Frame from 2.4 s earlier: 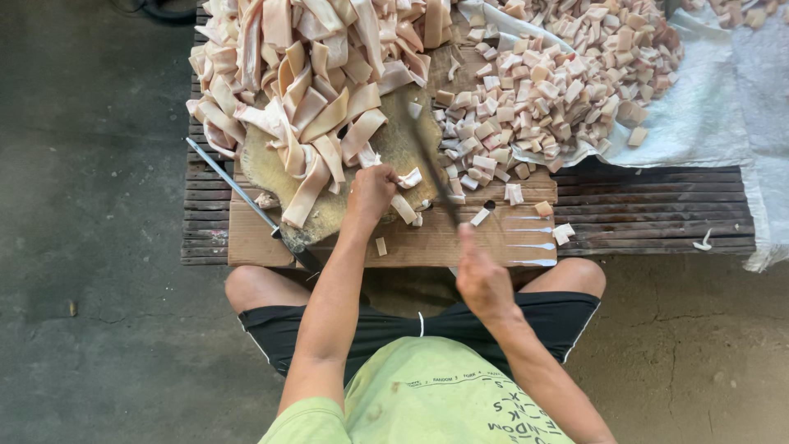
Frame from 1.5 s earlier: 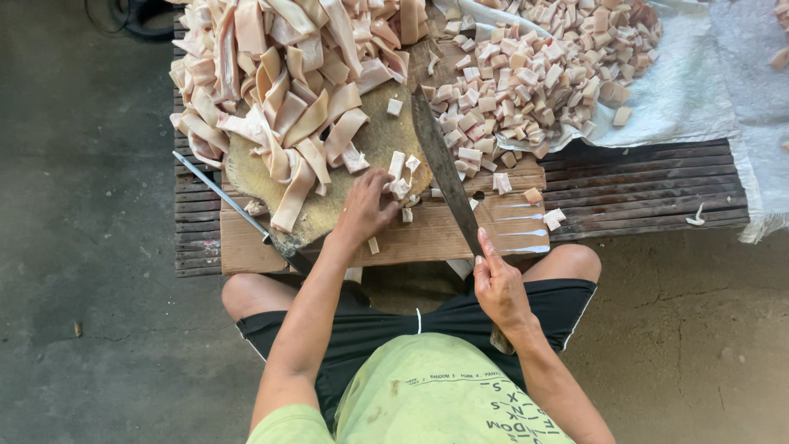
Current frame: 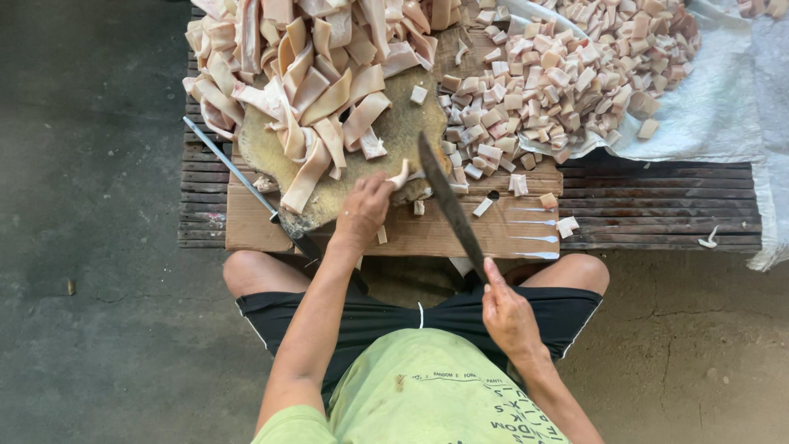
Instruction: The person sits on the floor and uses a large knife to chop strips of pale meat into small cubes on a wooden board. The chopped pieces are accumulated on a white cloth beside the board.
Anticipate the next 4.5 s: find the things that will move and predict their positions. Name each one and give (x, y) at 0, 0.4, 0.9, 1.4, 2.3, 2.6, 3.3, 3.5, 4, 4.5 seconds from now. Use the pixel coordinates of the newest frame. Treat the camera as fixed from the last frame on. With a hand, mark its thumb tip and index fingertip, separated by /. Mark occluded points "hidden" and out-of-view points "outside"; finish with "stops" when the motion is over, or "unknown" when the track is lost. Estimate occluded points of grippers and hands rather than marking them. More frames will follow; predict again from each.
large machete knife: (454, 212) (488, 136) (471, 150) (449, 178) (485, 179) (478, 182) (472, 172) (467, 155) (500, 136) (475, 158)
short pale meat strip: (399, 176) (411, 180) (407, 185) (397, 194) hidden hidden hidden hidden hidden hidden
long pale meat strip: (306, 178) (306, 178) (306, 178) (306, 178) (312, 158) (410, 191) (403, 200) (406, 197) (412, 194) (413, 187)
left hand: (383, 195)/(392, 183) (393, 201)/(401, 187) (400, 200)/(397, 189) (406, 209)/(390, 188) (340, 176)/(340, 167) (384, 210)/(404, 182) (383, 214)/(383, 200) (387, 203)/(380, 193) (395, 196)/(393, 191) (404, 181)/(396, 179)
right hand: (487, 289)/(489, 255) (504, 266)/(523, 241) (491, 256)/(507, 225) (477, 272)/(486, 238) (502, 260)/(511, 230) (500, 261)/(509, 225) (497, 263)/(507, 229) (486, 262)/(503, 234) (502, 258)/(524, 233) (493, 264)/(507, 229)

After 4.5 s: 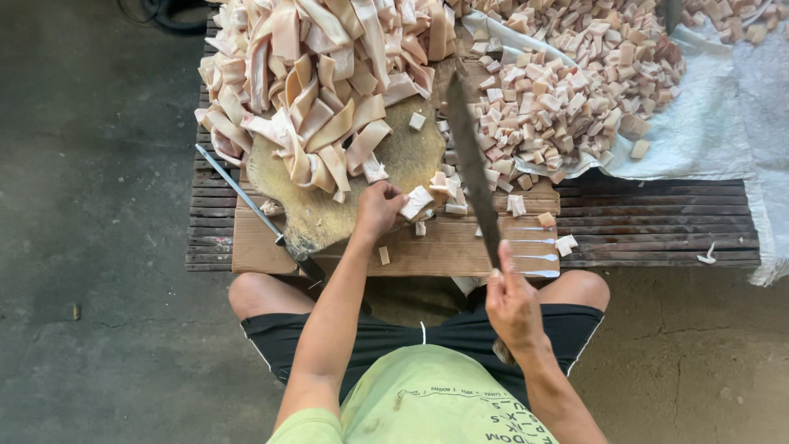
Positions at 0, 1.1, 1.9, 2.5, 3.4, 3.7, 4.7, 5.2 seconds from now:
large machete knife: (475, 175) (450, 198) (442, 199) (455, 210) (500, 200) (485, 207) (501, 142) (502, 140)
pinkish meat strip: (366, 142) (366, 142) (366, 142) (370, 146) (405, 149) (417, 193) (414, 200) (422, 198)
left hand: (406, 197)/(398, 195) (395, 209)/(390, 201) (386, 217)/(418, 198) (356, 169)/(341, 146) (408, 182)/(413, 180) (389, 225)/(399, 212) (384, 219)/(389, 215) (399, 215)/(402, 211)
right hand: (494, 277)/(507, 243) (481, 285)/(486, 250) (476, 275)/(478, 241) (494, 284)/(499, 250) (509, 279)/(520, 248) (504, 287)/(513, 255) (505, 265)/(526, 239) (508, 269)/(528, 244)

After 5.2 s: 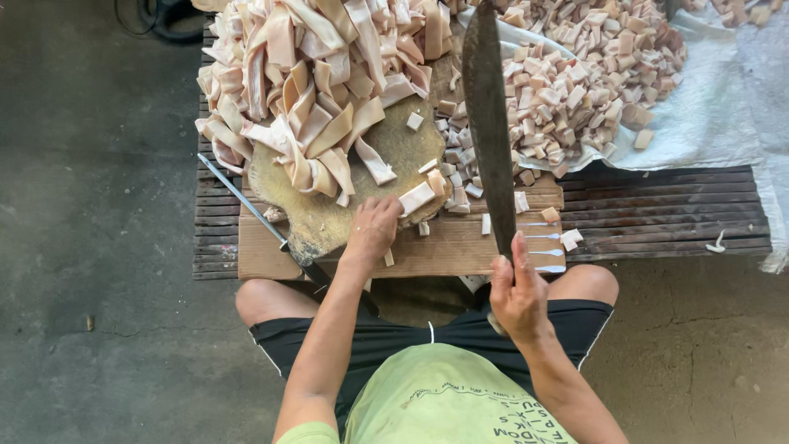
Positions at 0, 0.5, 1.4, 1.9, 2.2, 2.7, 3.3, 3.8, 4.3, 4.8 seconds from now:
large machete knife: (492, 138) (490, 144) (469, 169) (472, 166) (424, 205) (418, 211) (433, 189) (410, 231) (482, 187) (474, 199)
meat strip with ragged white end: (375, 162) (375, 162) (375, 162) (375, 162) (375, 162) (375, 162) (375, 162) (375, 162) (371, 165) (397, 198)
left hand: (394, 216)/(398, 211) (400, 213)/(405, 207) (395, 219)/(398, 208) (387, 219)/(398, 207) (386, 212)/(397, 204) (387, 211)/(390, 202) (422, 215)/(420, 187) (300, 134)/(304, 116) (359, 152)/(361, 151) (415, 201)/(399, 186)
right hand: (503, 268)/(521, 242) (503, 266)/(519, 238) (500, 267)/(508, 234) (499, 266)/(507, 235) (471, 282)/(469, 248) (462, 288)/(460, 252) (480, 267)/(478, 233) (472, 303)/(468, 269) (511, 265)/(518, 234) (498, 270)/(504, 240)

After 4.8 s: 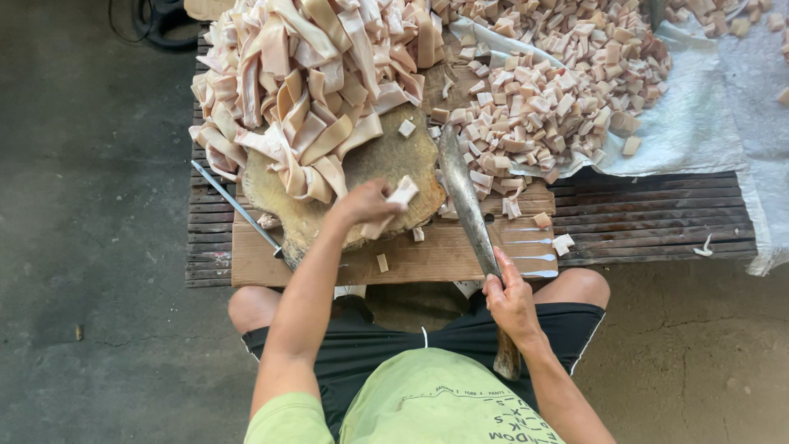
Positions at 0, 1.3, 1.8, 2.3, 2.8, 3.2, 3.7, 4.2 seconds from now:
large machete knife: (466, 207) (437, 199) (437, 195) (431, 198) (429, 210) (427, 213) (438, 229) (487, 176)
folded cream meat strip: (330, 174) (330, 174) (330, 174) (330, 174) (330, 174) (326, 177) (302, 145) (406, 210)
left hand: (408, 210)/(392, 194) (384, 233)/(377, 223) (392, 226)/(384, 220) (400, 221)/(390, 215) (365, 208)/(334, 191) (340, 193)/(342, 191) (326, 168)/(335, 159) (381, 235)/(379, 215)
right hand: (490, 278)/(496, 248) (471, 271)/(476, 235) (470, 269)/(473, 236) (467, 276)/(471, 240) (466, 283)/(476, 249) (460, 281)/(466, 252) (483, 300)/(487, 270) (511, 273)/(521, 241)

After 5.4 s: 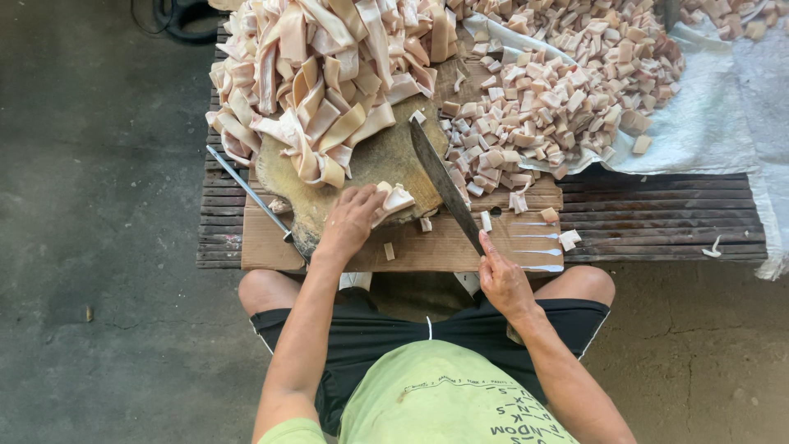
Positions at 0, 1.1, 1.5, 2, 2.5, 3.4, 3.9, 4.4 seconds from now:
large machete knife: (446, 191) (458, 171) (428, 186) (427, 182) (412, 199) (480, 190) (426, 189) (419, 194)
folded cream meat strip: (394, 202) (418, 195) (412, 196) (415, 197) (406, 201) hidden hidden hidden
flat pale meat strip: (380, 191) (362, 178) (362, 178) (362, 178) (363, 177) (415, 193) (412, 200) (407, 200)
left hand: (375, 211)/(385, 193) (415, 211)/(408, 188) (399, 213)/(390, 200) (407, 209)/(398, 197) (370, 199)/(345, 168) (389, 218)/(401, 203) (375, 222)/(399, 195) (379, 218)/(386, 210)
right hand: (483, 261)/(484, 230) (488, 258)/(493, 227) (471, 268)/(469, 231) (468, 269)/(471, 231) (460, 274)/(456, 243) (505, 263)/(512, 230) (473, 271)/(470, 232) (465, 275)/(462, 236)

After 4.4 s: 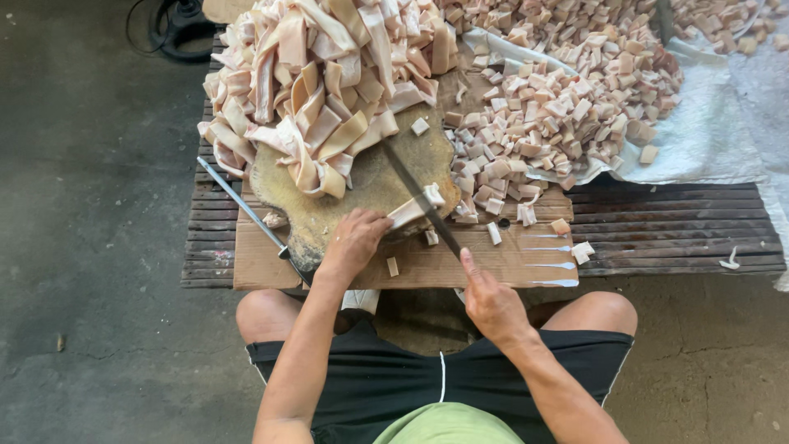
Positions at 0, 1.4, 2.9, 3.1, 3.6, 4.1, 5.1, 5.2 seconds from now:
large machete knife: (423, 203) (411, 226) (553, 127) (444, 206) (447, 195) (449, 195) (454, 159) (424, 203)
wide white meat strip: hidden (298, 154) (418, 218) (415, 218) (410, 215) (405, 218) (411, 211) (409, 212)
left hand: (382, 228)/(389, 220) (328, 178)/(304, 167) (402, 235)/(388, 219) (402, 234)/(388, 222) (403, 232)/(388, 218) (391, 244)/(379, 218) (405, 230)/(393, 207) (404, 231)/(394, 208)
right hand: (470, 284)/(467, 245) (472, 300)/(465, 261) (533, 286)/(561, 265) (482, 288)/(482, 254) (487, 277)/(489, 245) (485, 279)/(490, 247) (489, 271)/(502, 245) (472, 278)/(468, 243)

